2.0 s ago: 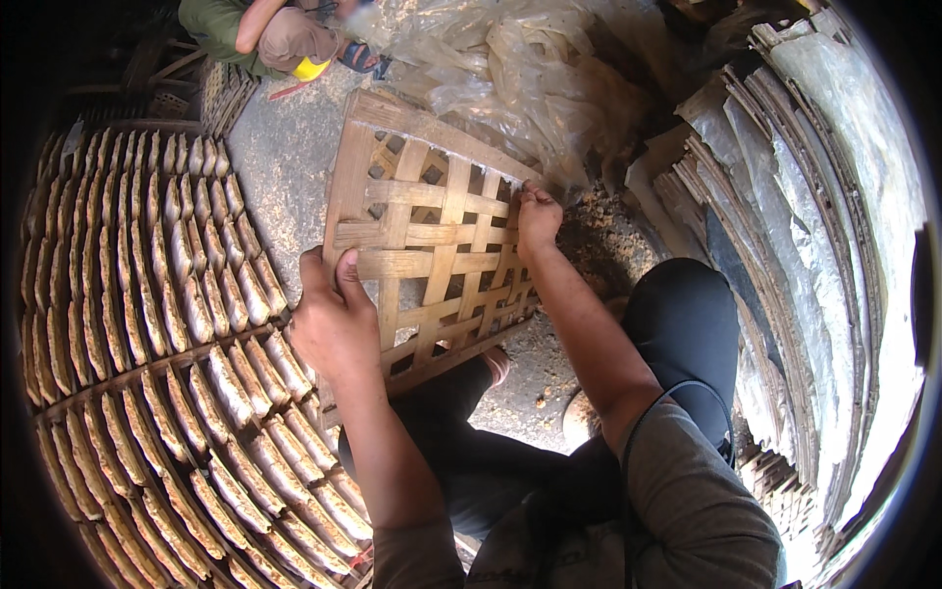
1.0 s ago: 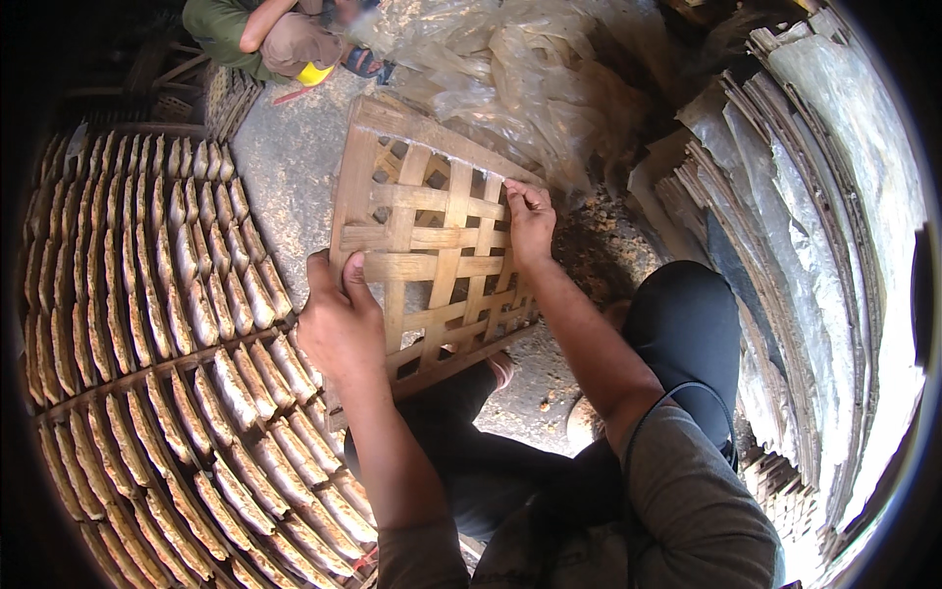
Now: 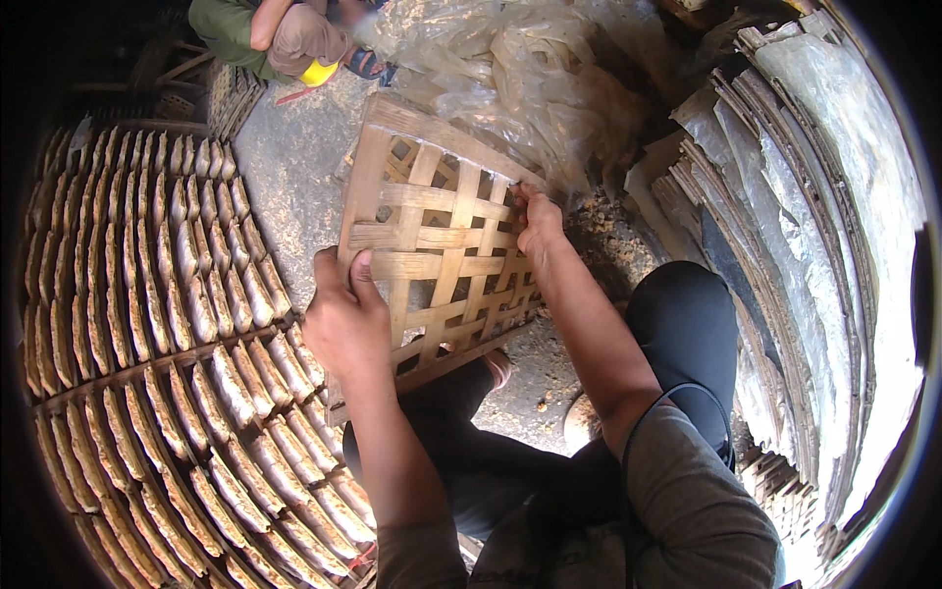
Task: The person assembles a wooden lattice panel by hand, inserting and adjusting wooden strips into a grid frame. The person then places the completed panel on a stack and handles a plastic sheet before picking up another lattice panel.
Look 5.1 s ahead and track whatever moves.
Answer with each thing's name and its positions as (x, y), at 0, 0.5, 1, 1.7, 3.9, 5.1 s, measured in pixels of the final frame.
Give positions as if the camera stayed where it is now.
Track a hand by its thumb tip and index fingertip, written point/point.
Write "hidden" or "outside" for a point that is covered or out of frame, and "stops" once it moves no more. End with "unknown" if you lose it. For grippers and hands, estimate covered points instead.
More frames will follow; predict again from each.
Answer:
woven bamboo lattice panel: (446, 253) (448, 253) (448, 253) (447, 267) (434, 303) (433, 297)
left hand: (362, 254)/(334, 258) (366, 253)/(338, 260) (373, 252)/(344, 263) (388, 262)/(358, 265) (391, 401)/(405, 394) (422, 397)/(404, 383)
right hand: (518, 182)/(512, 186) (523, 183)/(515, 191) (513, 176)/(508, 188) (502, 184)/(522, 177) (508, 337)/(515, 326) (512, 338)/(513, 328)

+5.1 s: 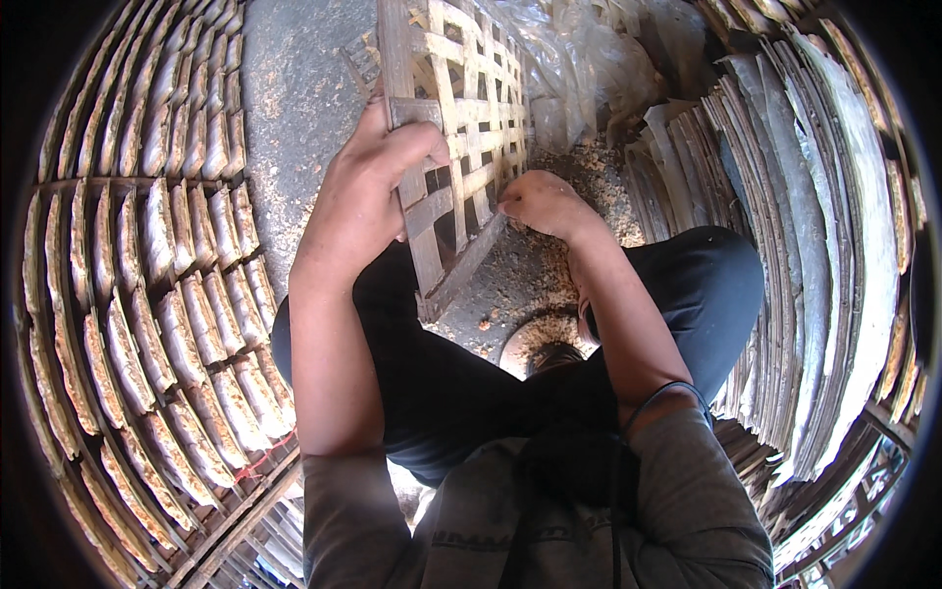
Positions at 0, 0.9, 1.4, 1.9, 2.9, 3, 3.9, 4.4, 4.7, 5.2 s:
woven bamboo lattice panel: (464, 118) (477, 117) (477, 111) (470, 115) (453, 155) (459, 157) (466, 166) (478, 170) stops
left hand: (434, 192)/(434, 153) (446, 181)/(452, 151) (440, 171)/(445, 144) (397, 176)/(427, 153) (377, 196)/(344, 114) (383, 211)/(352, 126) (427, 250)/(395, 161) (445, 269)/(430, 173) (444, 269)/(437, 177) (435, 251)/(432, 167)
right hand: (505, 209)/(505, 204) (511, 217)/(504, 212) (493, 196)/(499, 204) (487, 201)/(502, 195) (481, 238)/(486, 223) (486, 196)/(487, 180) (483, 101)/(470, 91) (495, 82)/(476, 98) (495, 81)/(482, 100) (505, 89)/(487, 101)

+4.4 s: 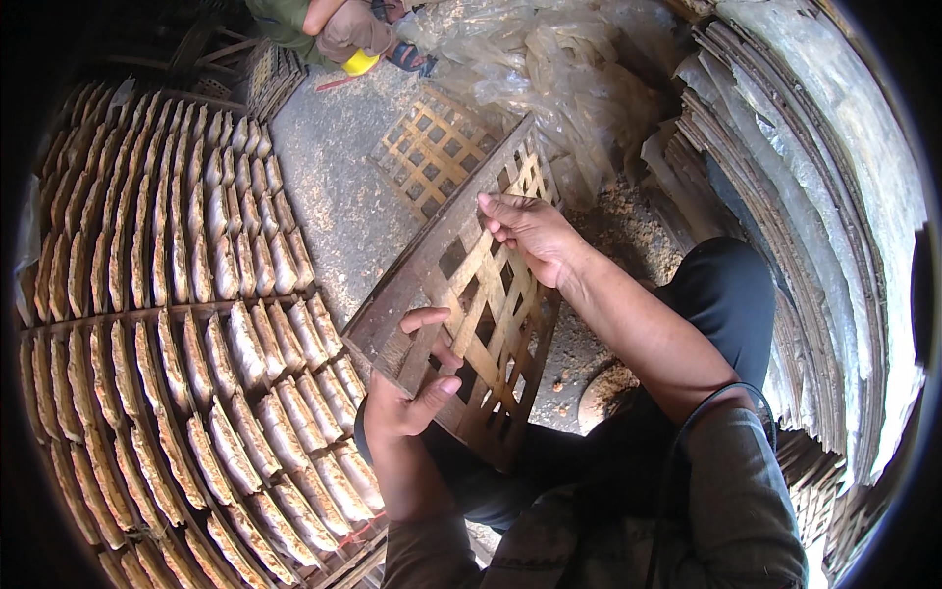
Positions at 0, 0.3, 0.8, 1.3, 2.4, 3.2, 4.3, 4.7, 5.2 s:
woven bamboo lattice panel: (480, 287) (480, 288) (483, 292) (476, 288) (483, 276) (486, 261) (578, 275) (592, 296) (574, 295)
left hand: (462, 380)/(436, 309) (462, 380)/(441, 312) (452, 369)/(435, 305) (439, 370)/(423, 311) (442, 390)/(430, 325) (446, 394)/(437, 340) (675, 438)/(626, 346) (715, 425)/(681, 351) (695, 423)/(652, 337)
right hand: (477, 198)/(472, 211) (477, 197)/(475, 214) (487, 202)/(481, 212) (510, 215)/(522, 187) (529, 178)/(544, 159) (524, 156)/(529, 154) (618, 141)/(595, 155) (652, 186)/(621, 191) (647, 166)/(613, 185)

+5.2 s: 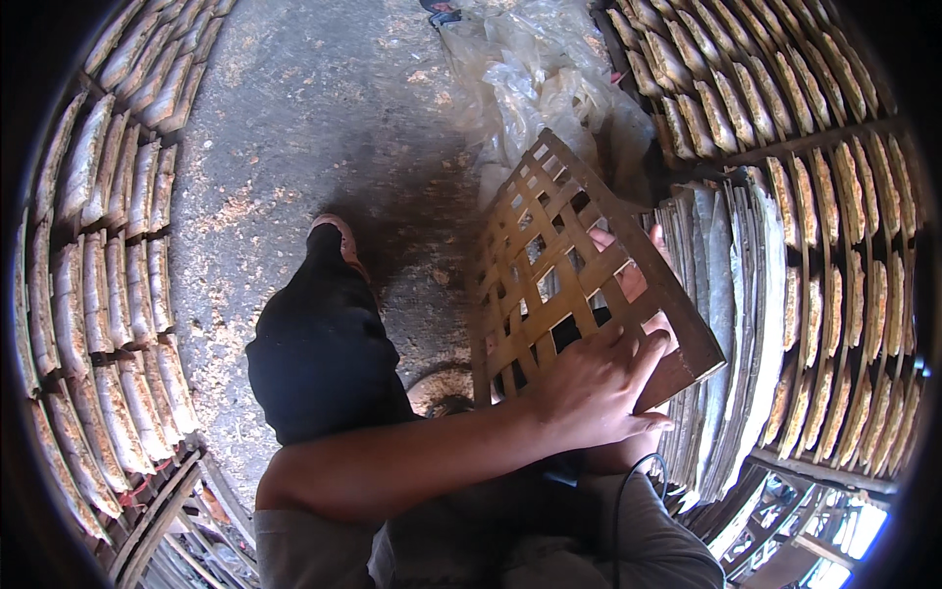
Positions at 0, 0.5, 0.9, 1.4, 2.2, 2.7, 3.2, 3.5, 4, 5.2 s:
woven bamboo lattice panel: (556, 283) (564, 310) (573, 306) (581, 305) (582, 305) (573, 308) (567, 311) (568, 311) (561, 310) (570, 312)
left hand: (661, 411)/(665, 336) (626, 283)/(622, 267) (631, 284)/(632, 269) (639, 274)/(638, 269) (642, 281)/(638, 272) (636, 289)/(633, 280) (627, 296)/(630, 301) (623, 311)/(628, 312) (627, 290)/(621, 273) (618, 273)/(615, 265)
right hand: (664, 228)/(613, 220) (674, 266)/(659, 217) (674, 268)/(656, 216) (677, 270)/(654, 219) (668, 267)/(653, 223) (656, 271)/(643, 227) (654, 273)/(640, 224) (654, 272)/(638, 223) (652, 269)/(635, 222) (655, 272)/(641, 215)

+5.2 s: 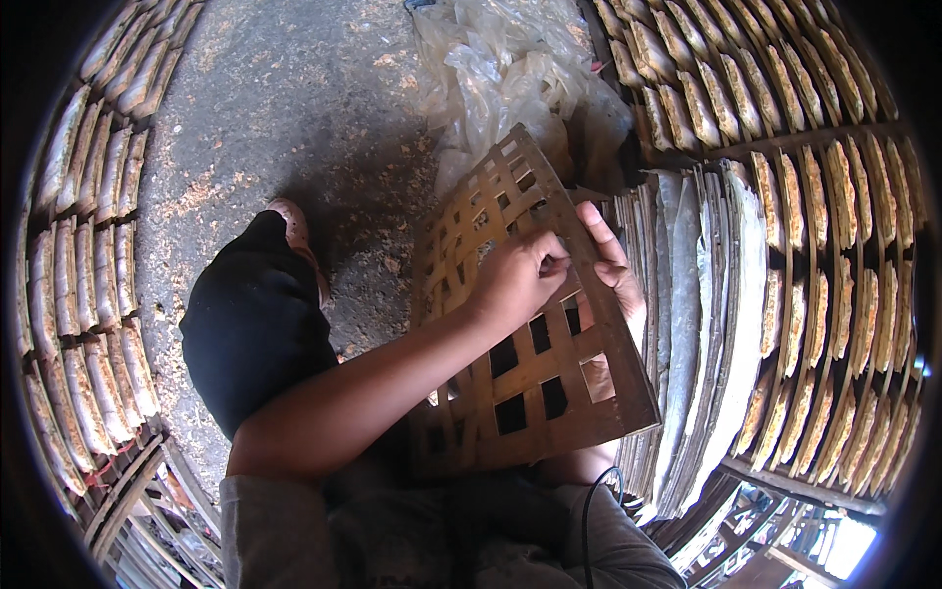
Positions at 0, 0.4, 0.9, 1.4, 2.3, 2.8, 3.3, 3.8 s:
woven bamboo lattice panel: (508, 306) (508, 312) (500, 313) (491, 311) (498, 307) (502, 310) (488, 303) (487, 302)
left hand: (568, 265)/(565, 257) (552, 264)/(563, 249) (555, 304)/(591, 278) (555, 295)/(560, 290) (527, 250)/(543, 217) (536, 268)/(557, 256) (527, 228)/(526, 203) (525, 224)/(524, 215)
right hand: (607, 266)/(597, 201) (615, 267)/(605, 209) (610, 262)/(596, 212) (598, 263)/(586, 204) (592, 257)/(587, 189) (594, 259)/(587, 192) (593, 235)/(581, 191) (586, 225)/(566, 193)

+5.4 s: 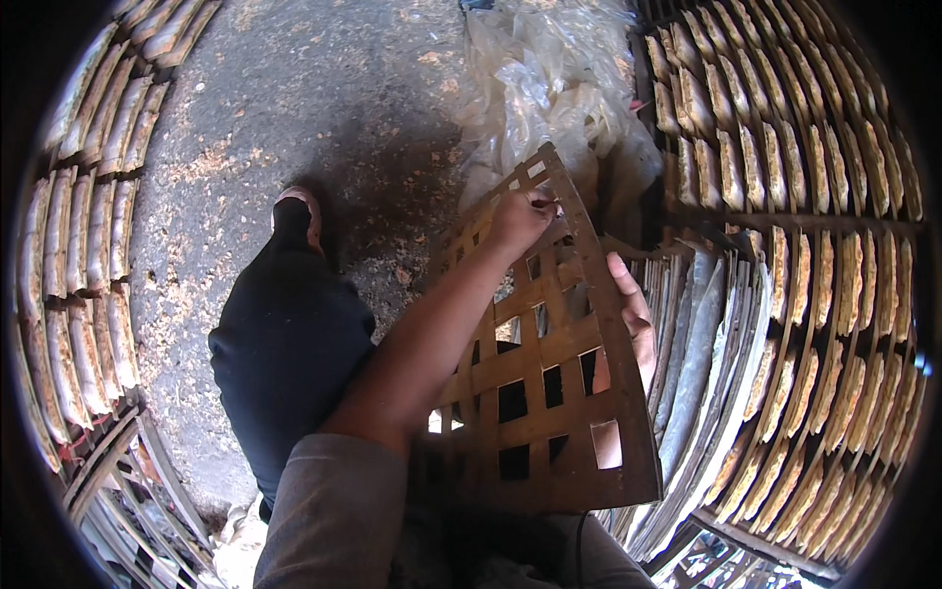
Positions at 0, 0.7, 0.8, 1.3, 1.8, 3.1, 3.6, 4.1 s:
woven bamboo lattice panel: (527, 339) (523, 333) (525, 333) (528, 336) (519, 338) (475, 272) (381, 288) (421, 320)
left hand: (555, 212)/(552, 209) (559, 210)/(557, 209) (559, 206)/(555, 207) (571, 231)/(563, 193) (504, 193)/(498, 170) (208, 36)/(356, 89) (343, 144)/(367, 107) (367, 356)/(399, 200)
right hand: (624, 307)/(608, 259) (628, 298)/(609, 252) (628, 296)/(609, 252) (634, 300)/(615, 254) (647, 290)/(605, 265) (582, 381)/(612, 290) (349, 414)/(352, 357) (407, 280)/(413, 255)

